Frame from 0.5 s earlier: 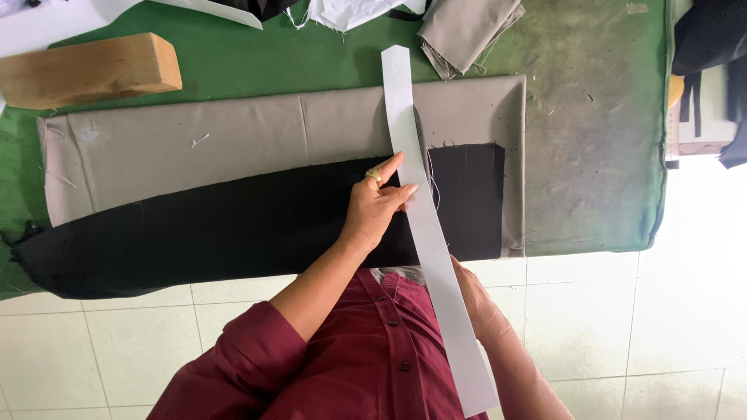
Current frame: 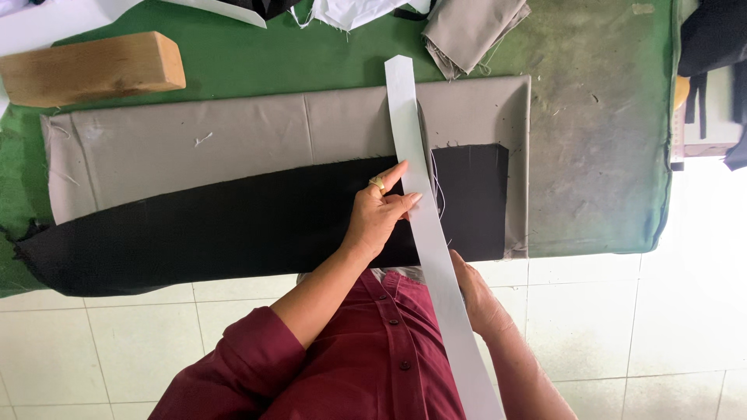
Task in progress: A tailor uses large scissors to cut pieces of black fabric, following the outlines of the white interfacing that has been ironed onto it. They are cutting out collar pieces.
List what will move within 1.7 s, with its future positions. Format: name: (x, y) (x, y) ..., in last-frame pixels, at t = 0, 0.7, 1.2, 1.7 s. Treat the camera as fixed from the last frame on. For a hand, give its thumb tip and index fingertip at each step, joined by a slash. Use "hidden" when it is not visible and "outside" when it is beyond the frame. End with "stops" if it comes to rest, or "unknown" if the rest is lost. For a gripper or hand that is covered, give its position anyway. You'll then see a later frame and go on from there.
white interfacing strip: (433, 247) (165, 139) (157, 138) (288, 218)
large tailor's scissors: hidden (592, 153) (592, 134) (592, 134)
thin white thread-like trimmings: (438, 187) (438, 187) (428, 173) hidden
left hand: (419, 202)/(404, 169) (151, 137)/(59, 79) (118, 172)/(102, 138) (306, 215)/(320, 203)
right hand: (439, 297)/(439, 269) (553, 209)/(595, 196) (446, 198)/(453, 195) (590, 308)/(586, 326)

